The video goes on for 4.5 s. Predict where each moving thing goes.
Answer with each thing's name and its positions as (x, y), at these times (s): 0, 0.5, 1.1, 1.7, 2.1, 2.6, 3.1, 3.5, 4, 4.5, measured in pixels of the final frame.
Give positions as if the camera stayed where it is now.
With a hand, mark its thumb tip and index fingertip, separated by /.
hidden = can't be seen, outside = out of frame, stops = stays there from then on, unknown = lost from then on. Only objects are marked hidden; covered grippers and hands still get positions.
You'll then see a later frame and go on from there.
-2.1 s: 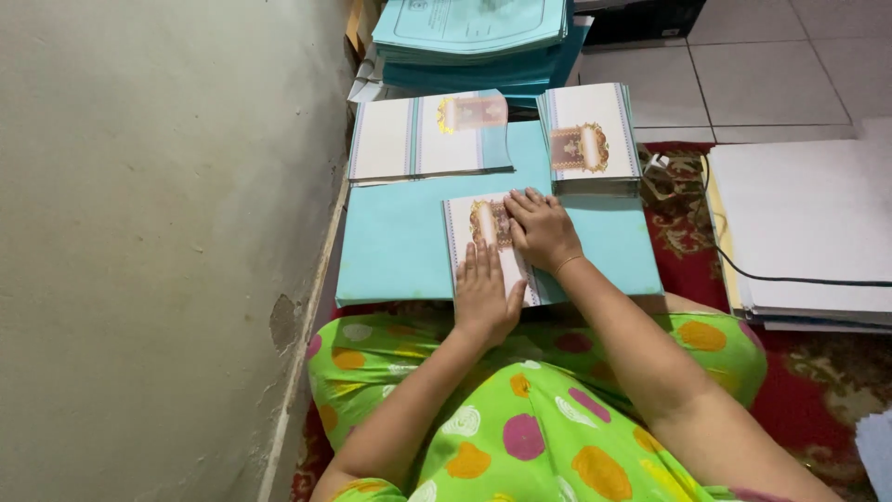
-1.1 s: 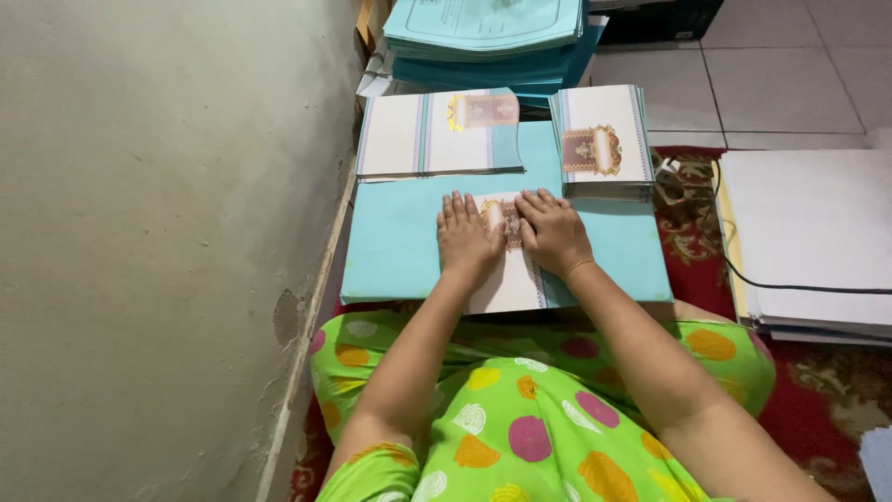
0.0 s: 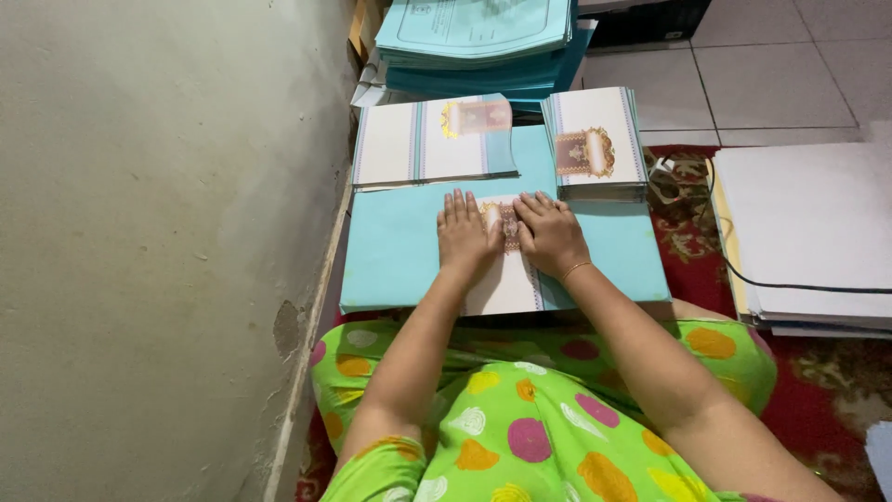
folded invitation card with gold ornament: (507, 255) (507, 254) (507, 253) (507, 255) (515, 268) (489, 258) (491, 228) (499, 236) stops
left hand: (498, 220)/(469, 194) (520, 269)/(486, 236) (528, 277)/(497, 240) (537, 281)/(505, 242) (558, 309)/(520, 252) (501, 302)/(501, 269) (508, 294)/(467, 260) (504, 283)/(480, 261) (498, 211)/(471, 187) (544, 301)/(492, 252)
right hand: (519, 226)/(512, 202) (519, 226)/(510, 202) (519, 225)/(511, 204) (519, 227)/(511, 204) (535, 216)/(524, 196) (574, 196)/(546, 192) (520, 226)/(519, 204) (519, 236)/(501, 201) (506, 243)/(483, 226) (513, 244)/(482, 225)

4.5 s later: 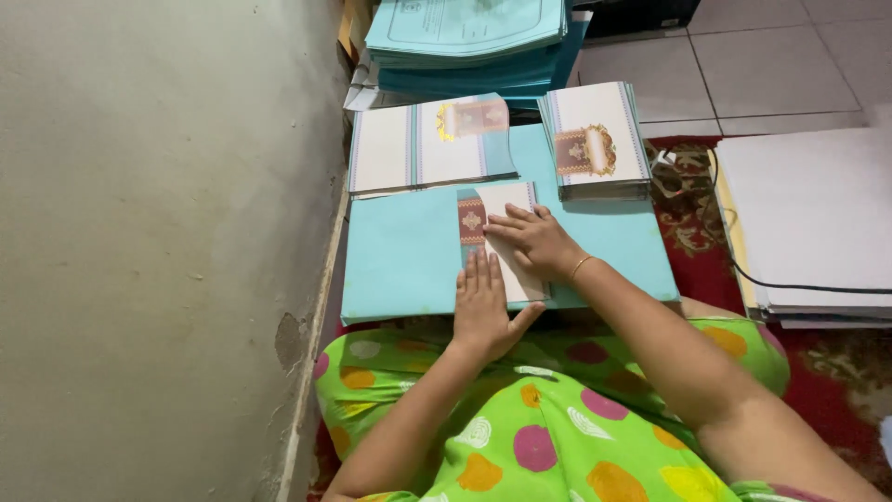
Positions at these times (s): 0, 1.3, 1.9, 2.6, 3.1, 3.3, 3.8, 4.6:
left hand: (548, 306)/(494, 256) (535, 302)/(485, 252) (533, 298)/(487, 245) (534, 284)/(483, 234) (517, 247)/(474, 209) (534, 302)/(484, 251) (532, 299)/(480, 244) (530, 299)/(476, 248)
right hand: (515, 246)/(482, 228) (490, 254)/(480, 224) (498, 245)/(480, 223) stops

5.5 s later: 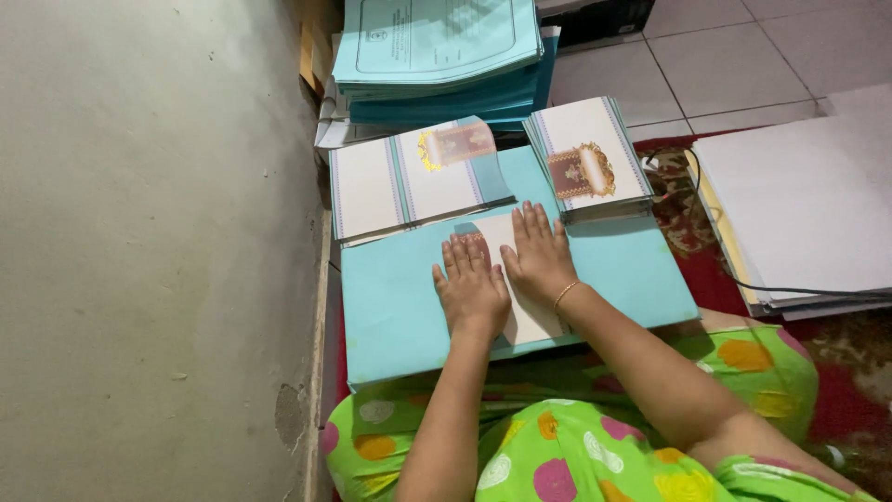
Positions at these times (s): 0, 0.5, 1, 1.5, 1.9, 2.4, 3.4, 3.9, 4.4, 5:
folded invitation card with gold ornament: (511, 280) (511, 279) (507, 279) (508, 277) (509, 279) (511, 278) (513, 280) (527, 299) (531, 299) (512, 308)
left hand: (497, 265)/(470, 241) (498, 264)/(471, 239) (498, 266)/(472, 240) (499, 265)/(472, 239) (498, 266)/(471, 239) (498, 264)/(471, 239) (498, 263)/(472, 239) (522, 337)/(485, 325) (500, 293)/(461, 266) (507, 303)/(488, 270)
right hand: (501, 247)/(514, 213) (506, 257)/(517, 221) (517, 301)/(526, 262) (526, 328)/(531, 286) (500, 247)/(513, 213) (502, 247)/(513, 214) (537, 358)/(538, 314) (522, 289)/(534, 258) (551, 279)/(566, 246) (531, 295)/(525, 262)

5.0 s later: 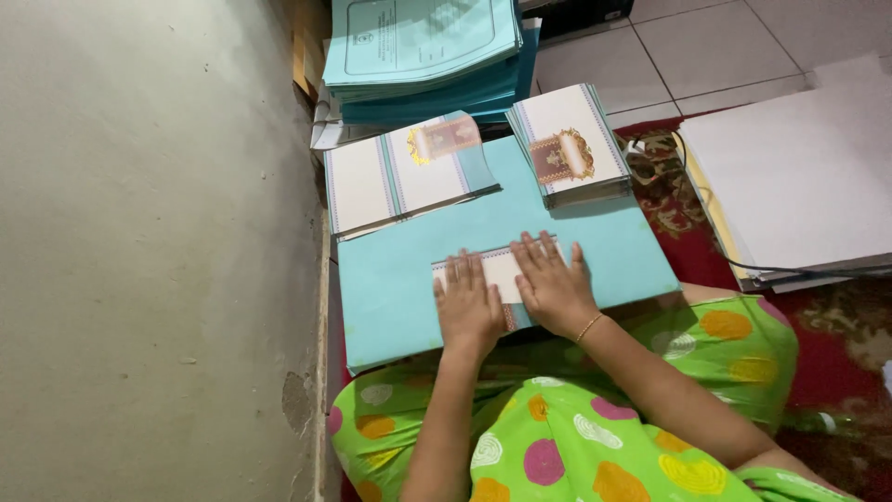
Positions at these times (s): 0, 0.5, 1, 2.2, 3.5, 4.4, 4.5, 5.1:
folded invitation card with gold ornament: (499, 289) (507, 288) (500, 289) (521, 332) (495, 288) stops
left hand: (492, 283)/(475, 255) (474, 287)/(445, 261) (509, 295)/(491, 261) (449, 365)/(448, 352) (486, 284)/(468, 252) stops
right hand: (517, 275)/(511, 245) (533, 270)/(538, 237) (510, 285)/(507, 251) (605, 316)/(603, 304) (517, 263)/(517, 229) (499, 283)/(494, 250) (493, 292)/(481, 260) (516, 259)/(516, 226)

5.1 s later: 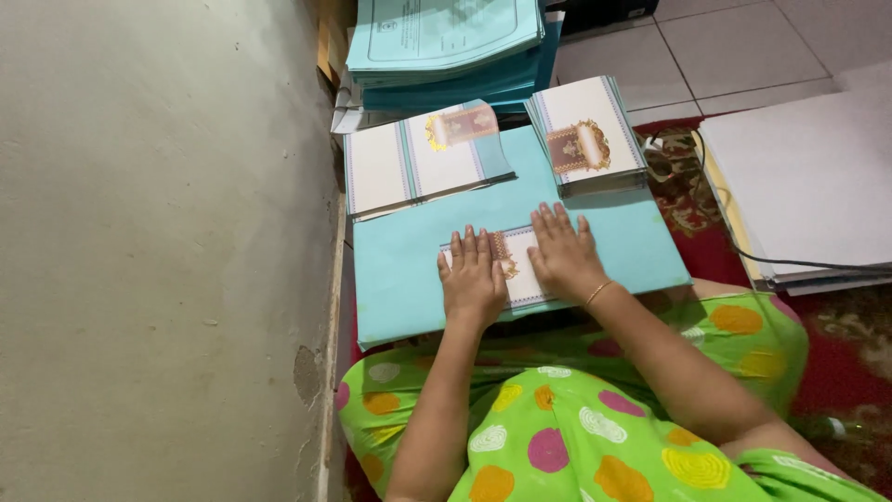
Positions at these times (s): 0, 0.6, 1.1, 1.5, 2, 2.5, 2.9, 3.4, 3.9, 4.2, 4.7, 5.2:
folded invitation card with gold ornament: (509, 272) (511, 271) (512, 272) (513, 272) (513, 272) (510, 273) (510, 272) (512, 273) (516, 272) (516, 269) (543, 169) (582, 110)
left hand: (499, 265)/(484, 232) (511, 284)/(508, 245) (491, 257)/(465, 224) (493, 257)/(471, 226) (491, 255)/(463, 227) (525, 268)/(497, 235) (501, 267)/(476, 236) (517, 280)/(507, 244) (510, 281)/(461, 239) (503, 276)/(479, 232) (488, 188)/(497, 178) (573, 162)/(545, 132)
right hand: (529, 247)/(531, 215) (535, 243)/(539, 214) (536, 245)/(541, 215) (537, 246)/(541, 216) (537, 244)/(540, 215) (536, 245)/(540, 216) (531, 255)/(539, 222) (517, 281)/(509, 247) (515, 279)/(518, 217) (515, 283)/(513, 219) (574, 190)/(644, 127) (606, 153)/(636, 114)

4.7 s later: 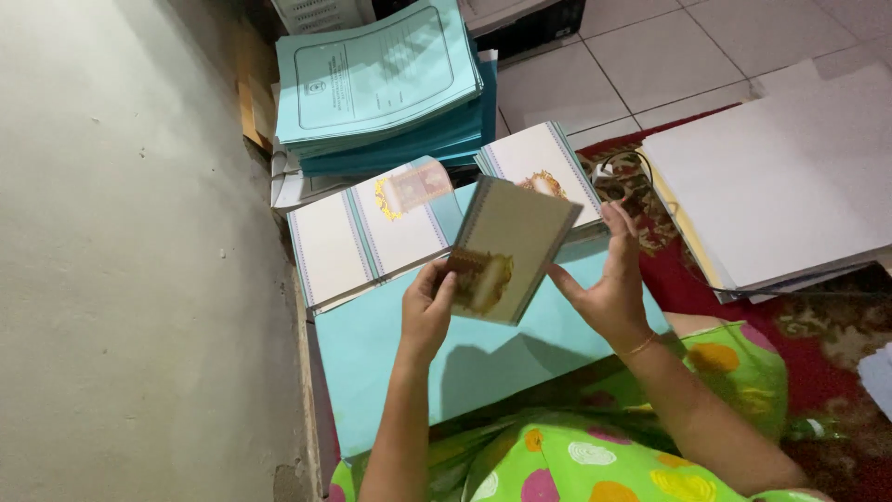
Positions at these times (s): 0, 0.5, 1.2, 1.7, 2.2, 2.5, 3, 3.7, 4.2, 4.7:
folded invitation card with gold ornament: (510, 250) (535, 165) (538, 180) stops
unfolded invitation card with gold ornament: (376, 231) (376, 231) (376, 231) (371, 228) (375, 229) (376, 230) (376, 232) (457, 365) stops
left hand: (455, 275)/(463, 262) (534, 217)/(500, 190) (503, 225)/(479, 197) (379, 289)/(348, 260) (367, 283)/(357, 271) (363, 286)/(362, 278) (367, 288)/(367, 280) (464, 366)/(422, 327) (419, 299)/(385, 296) (347, 281)/(300, 277)
right hand: (546, 268)/(607, 205) (565, 205)/(589, 165) (563, 203)/(584, 172) (449, 255)/(445, 216) (454, 244)/(447, 233) (451, 244)/(448, 239) (457, 247)/(449, 238) (563, 401)/(554, 384) (451, 282)/(463, 267) (441, 255)/(449, 229)

